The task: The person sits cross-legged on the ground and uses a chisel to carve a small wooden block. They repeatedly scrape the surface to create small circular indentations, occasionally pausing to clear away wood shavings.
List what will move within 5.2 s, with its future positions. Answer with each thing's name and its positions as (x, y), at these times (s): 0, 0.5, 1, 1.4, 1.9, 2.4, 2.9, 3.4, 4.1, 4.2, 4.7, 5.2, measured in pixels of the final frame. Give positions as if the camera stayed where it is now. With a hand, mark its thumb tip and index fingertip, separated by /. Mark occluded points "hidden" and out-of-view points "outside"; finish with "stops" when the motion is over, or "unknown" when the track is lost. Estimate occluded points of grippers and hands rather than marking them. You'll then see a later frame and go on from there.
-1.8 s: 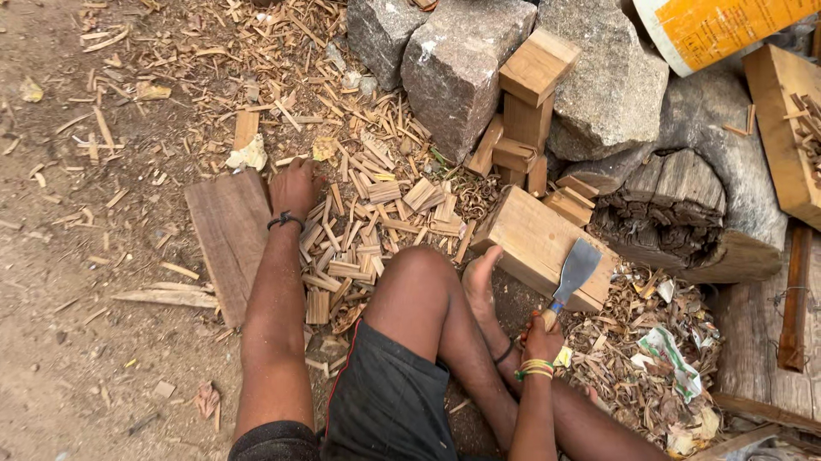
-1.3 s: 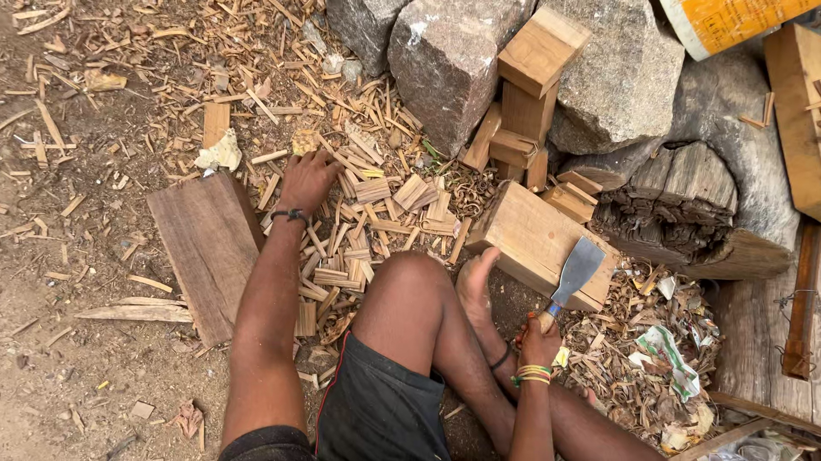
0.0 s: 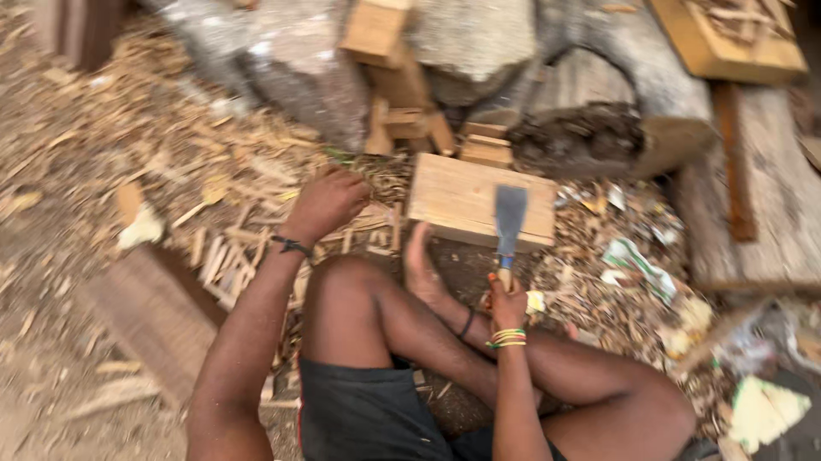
wide-blade chisel with wooden handle: (508, 238) (509, 240) (509, 243) (516, 249) (515, 248) (514, 247) (514, 249) (512, 252) (499, 251) (499, 250) (493, 250) (491, 247)
small thin wooden stick: hidden (492, 195) (488, 188) (488, 188) (488, 188) (475, 176) (463, 164) (485, 177) stops
left hand: (367, 206)/(364, 196) (486, 181)/(493, 182) (483, 202)/(485, 169) (484, 206)/(480, 174) (480, 192)/(486, 167) (479, 188)/(474, 179) (494, 180)/(474, 184) (531, 245)/(528, 217) (535, 256)/(511, 253) (534, 256)/(509, 253) (533, 245)/(518, 246) (529, 250)/(508, 246)
right hand: (493, 276)/(495, 282) (497, 278)/(500, 280) (497, 283)/(496, 286) (505, 287)/(503, 288) (502, 288)/(503, 287) (498, 286)/(500, 285) (497, 286)/(499, 285) (510, 290)/(516, 275) (507, 291)/(503, 279) (508, 291)/(503, 278) (505, 289)/(500, 277) (493, 285)/(495, 277)

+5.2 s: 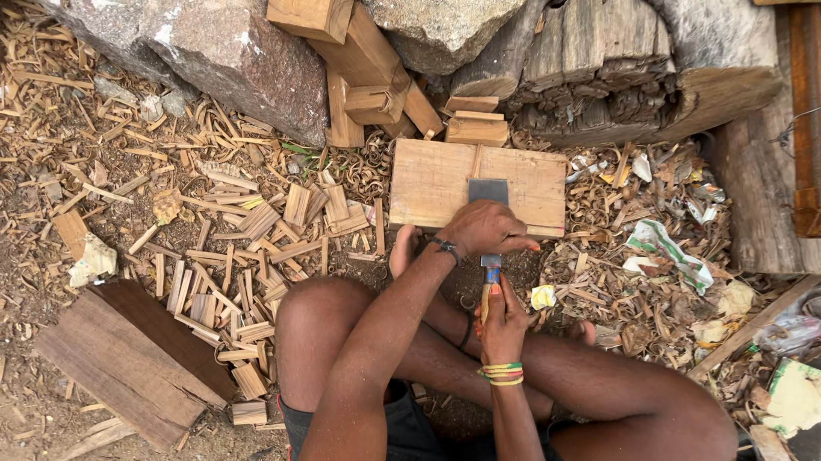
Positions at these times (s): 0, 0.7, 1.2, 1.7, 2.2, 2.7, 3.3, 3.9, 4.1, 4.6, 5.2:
wide-blade chisel with wooden handle: (490, 243) (492, 222) (498, 221) (503, 253) (501, 251) (499, 248) (495, 239) (498, 222) (496, 224) (503, 212) (520, 266)
left hand: (535, 250)/(510, 242) (538, 225)/(509, 217) (547, 242)/(524, 229) (554, 268)/(521, 263) (550, 264)/(530, 257) (547, 262)/(520, 255) (542, 250)/(517, 242) (543, 231)/(515, 226) (547, 231)/(529, 222) (501, 221)/(500, 199) (486, 205)/(483, 179)
right hand: (494, 289)/(496, 273) (495, 260)/(490, 247) (503, 259)/(497, 248) (516, 300)/(514, 282) (514, 299)/(513, 279) (506, 298)/(506, 278) (497, 284)/(498, 266) (498, 270)/(499, 255) (496, 260)/(496, 245) (511, 260)/(501, 250) (521, 311)/(516, 303)

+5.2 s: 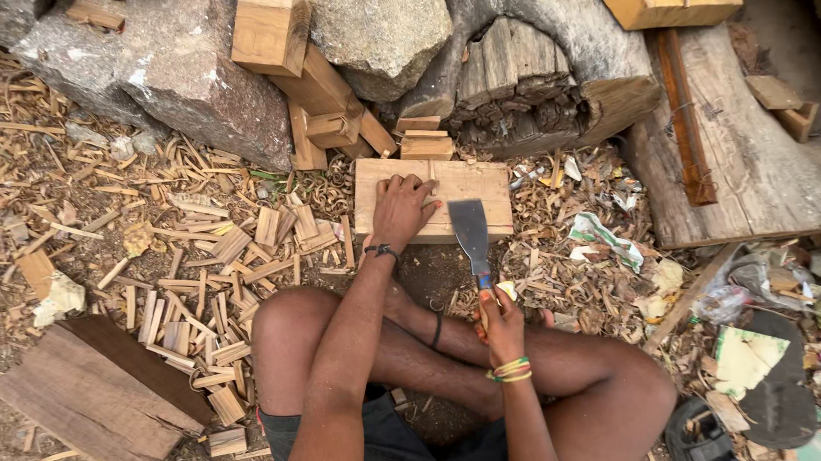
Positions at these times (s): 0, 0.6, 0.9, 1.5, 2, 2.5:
wide-blade chisel with wooden handle: (477, 255) (476, 253) (477, 252) (465, 250) (457, 249) (446, 210)
left hand: (440, 205)/(435, 183) (438, 202)/(440, 170) (459, 210)/(446, 161) (507, 258)/(491, 252) (495, 240)/(479, 245) (484, 197)/(466, 200)
right hand: (483, 294)/(479, 289) (483, 294)/(481, 283) (482, 292)/(489, 273) (478, 292)/(480, 272) (466, 293)/(470, 270) (445, 237)/(450, 220)

